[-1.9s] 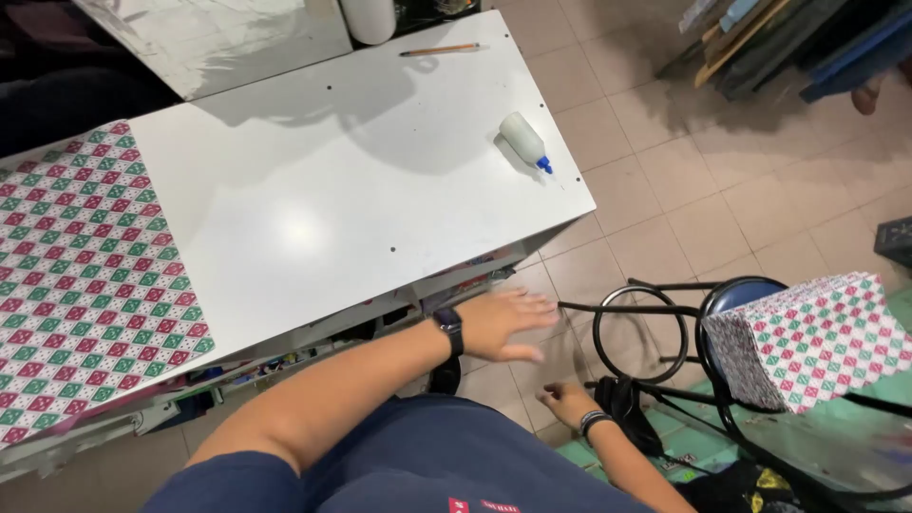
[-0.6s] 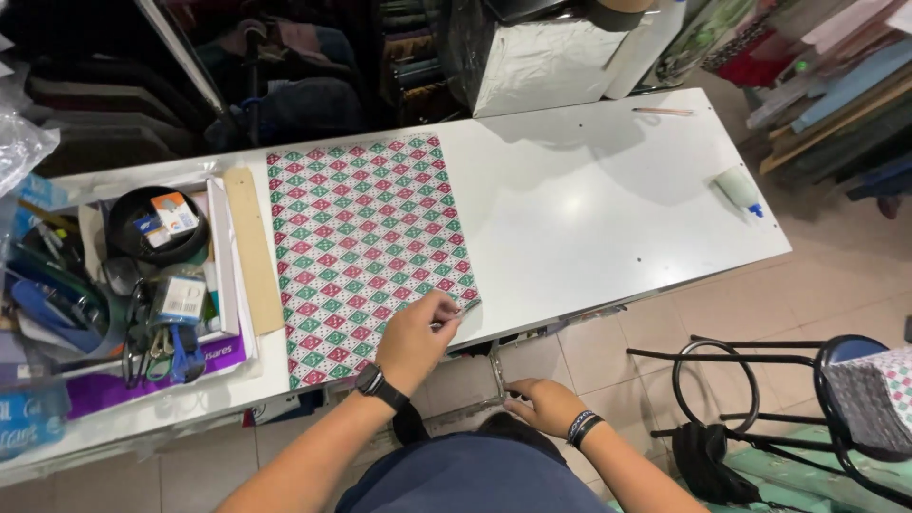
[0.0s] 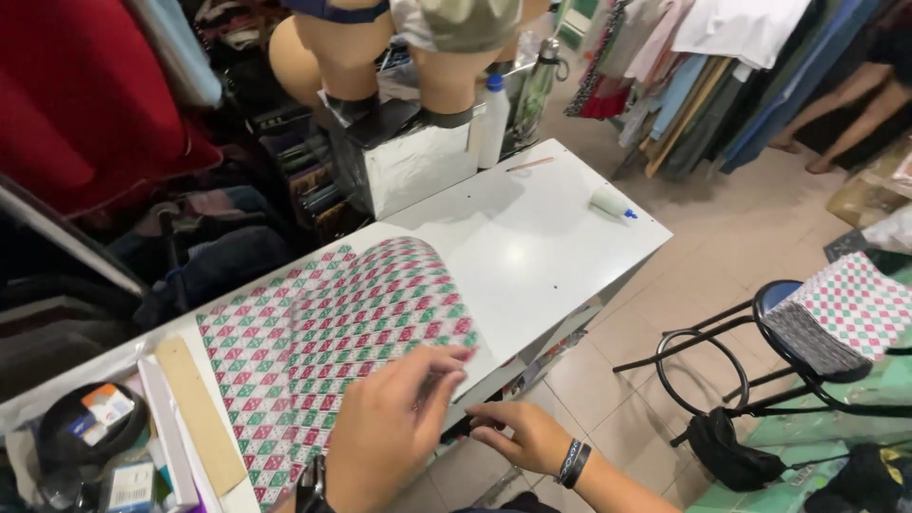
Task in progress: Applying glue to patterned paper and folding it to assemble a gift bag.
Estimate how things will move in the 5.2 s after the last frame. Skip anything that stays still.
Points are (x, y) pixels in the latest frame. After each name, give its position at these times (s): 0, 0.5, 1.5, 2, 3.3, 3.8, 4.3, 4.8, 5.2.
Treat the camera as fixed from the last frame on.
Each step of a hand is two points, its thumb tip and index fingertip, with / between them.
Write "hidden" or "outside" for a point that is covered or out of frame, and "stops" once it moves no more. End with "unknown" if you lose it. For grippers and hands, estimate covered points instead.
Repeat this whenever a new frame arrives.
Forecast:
diamond-patterned paper sheet: (373, 328) (458, 310) (470, 273) (478, 264) stops
white glue bottle with blue nozzle: (611, 204) (611, 204) (607, 209) (573, 187) (523, 179) (551, 205) (585, 239) (628, 230) (578, 259)
left hand: (460, 375)/(459, 374) (342, 228)/(354, 230) (467, 262)/(459, 253) (519, 226)/(498, 211) (525, 230)/(495, 201) (528, 229)/(495, 198) (528, 227)/(496, 197) (525, 217)/(497, 191) (447, 319)/(438, 301)
right hand: (475, 433)/(464, 411) (518, 396)/(550, 331) (596, 208)/(606, 201) (561, 174)/(565, 183) (513, 181)/(516, 177) (541, 206)/(544, 205) (573, 240)/(576, 239) (630, 213)/(618, 227) (574, 252)/(569, 250)

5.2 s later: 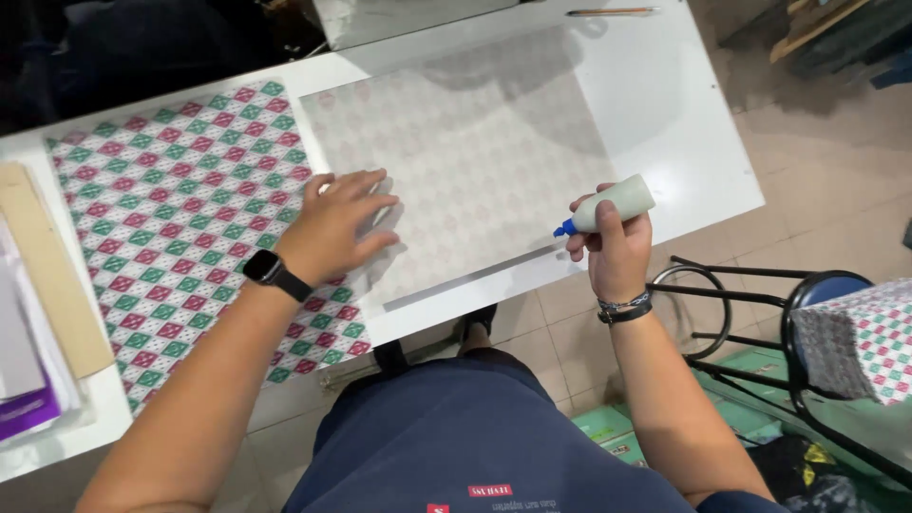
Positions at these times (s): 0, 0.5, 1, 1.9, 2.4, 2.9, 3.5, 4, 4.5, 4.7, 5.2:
diamond-patterned paper sheet: (459, 168) (459, 168) (459, 168) (459, 168) (459, 168) (459, 168) (515, 196) (445, 196) (445, 189) (443, 179) (446, 169)
white glue bottle with blue nozzle: (608, 207) (435, 263) (419, 275) (549, 231) (631, 205) (728, 165) (670, 141) stops
left hand: (395, 237)/(393, 205) (382, 286)/(377, 222) (380, 288)/(377, 224) (374, 291)/(375, 224) (373, 292)/(374, 225) (385, 297)/(383, 232) (450, 359)/(468, 268) (444, 322)/(440, 308) (446, 262)/(443, 248) (443, 232)/(442, 219) (429, 195)/(433, 180)
right hand: (606, 201)/(602, 189) (405, 273)/(427, 258) (382, 289)/(412, 266) (518, 238)/(549, 225) (602, 204)/(632, 197) (723, 151)/(729, 156) (664, 123)/(692, 144) (649, 271)/(656, 281) (490, 315)/(503, 303) (472, 287)/(493, 258) (452, 267)/(476, 210)

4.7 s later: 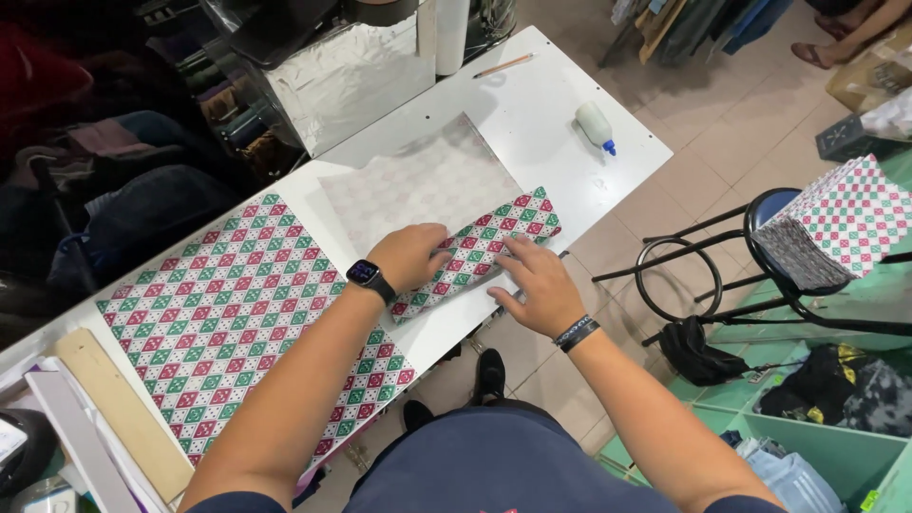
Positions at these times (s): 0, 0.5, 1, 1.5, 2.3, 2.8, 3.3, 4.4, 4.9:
diamond-patterned paper sheet: (435, 214) (432, 209) (431, 208) (431, 206) (433, 203) (430, 210) (431, 216) (436, 211) (452, 222)
left hand: (449, 254)/(444, 247) (427, 232)/(426, 221) (444, 235)/(441, 201) (471, 255)/(452, 209) (477, 266)/(449, 211) (442, 291)/(433, 229) (392, 320)/(386, 258) (517, 222)/(522, 186) (523, 270)/(538, 242)
right hand: (489, 288)/(497, 258) (467, 282)/(468, 232) (467, 288)/(462, 241) (468, 289)/(461, 247) (475, 312)/(463, 256) (519, 293)/(523, 238) (520, 292)/(522, 238) (528, 292)/(523, 243) (539, 165)/(532, 169)

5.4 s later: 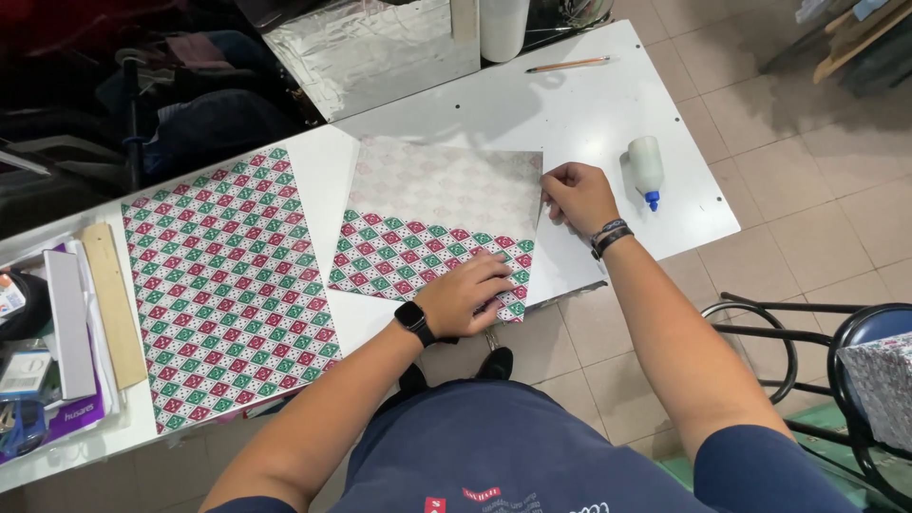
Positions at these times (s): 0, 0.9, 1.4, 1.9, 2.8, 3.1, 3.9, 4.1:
diamond-patterned paper sheet: (439, 228) (453, 190) (449, 188) (450, 188) (452, 185) (453, 188) (455, 197) (456, 198)
left hand: (500, 304)/(511, 288) (470, 274)/(481, 264) (472, 274)/(499, 264) (472, 275)/(497, 270) (490, 267)/(501, 266) (500, 265)/(514, 263) stops
right hand: (545, 185)/(544, 184) (515, 269)/(518, 265) (514, 274)/(520, 269) (522, 276)/(500, 264) (528, 305)/(518, 254) (537, 277)/(519, 246) (453, 137)/(468, 102) (465, 135)/(477, 101)

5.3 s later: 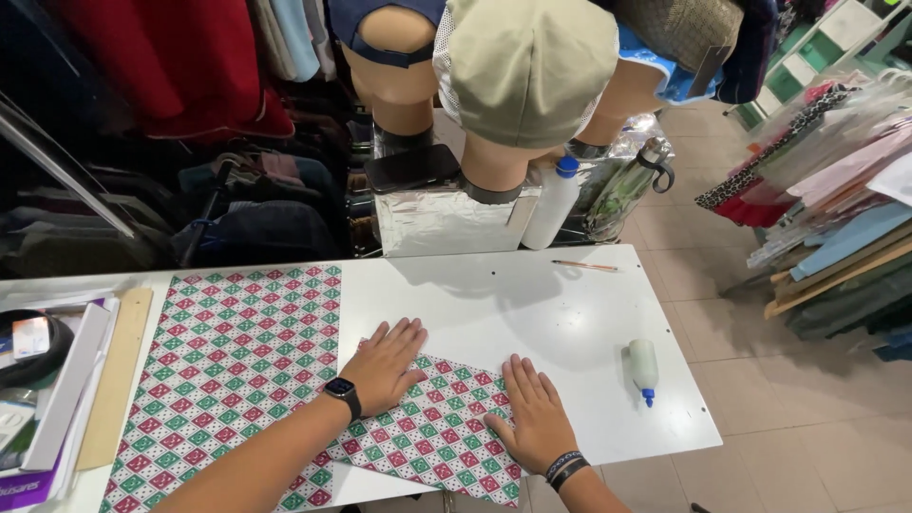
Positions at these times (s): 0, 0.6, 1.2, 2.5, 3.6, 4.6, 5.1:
diamond-patterned paper sheet: (435, 425) (433, 400) (448, 383) outside outside stops
left hand: (424, 371)/(425, 331) (364, 325)/(360, 297) (379, 354)/(382, 328) outside (631, 473)/(617, 463) (293, 500)/(309, 475) (269, 474)/(267, 475)
right hand: (484, 414)/(503, 364) (493, 414)/(530, 378) (533, 480)/(542, 473) outside outside unknown

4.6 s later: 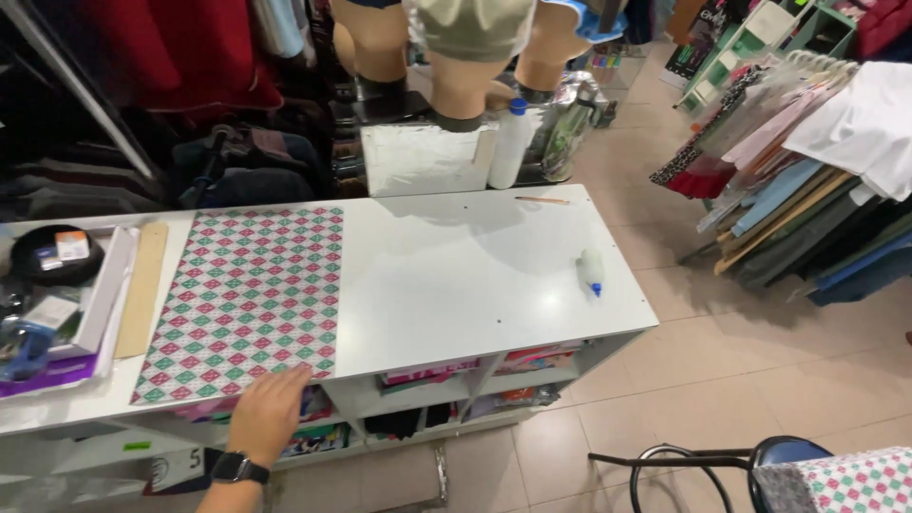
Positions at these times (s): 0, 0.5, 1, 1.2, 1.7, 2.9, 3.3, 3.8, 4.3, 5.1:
white glue bottle with blue nozzle: (591, 269) (591, 269) (591, 269) (591, 269) (591, 269) (591, 269) (591, 269) (585, 252) (537, 198) (542, 209)
diamond-patterned paper sheet: (249, 296) (261, 287) (295, 249) (260, 225) (265, 259) (380, 316) (406, 285) (455, 274) (458, 261) (458, 261)
stack of diamond-patterned paper: (249, 296) (249, 296) (249, 296) (314, 335) (252, 304) (225, 310) stops
left hand: (297, 391)/(311, 371) (281, 333)/(280, 337) (258, 253)/(262, 261) (119, 190)/(121, 197) (165, 237)/(194, 248) (252, 263)/(247, 264) (407, 263)/(403, 253) (520, 268)/(517, 246) (525, 269)/(521, 229) (522, 277)/(512, 244)

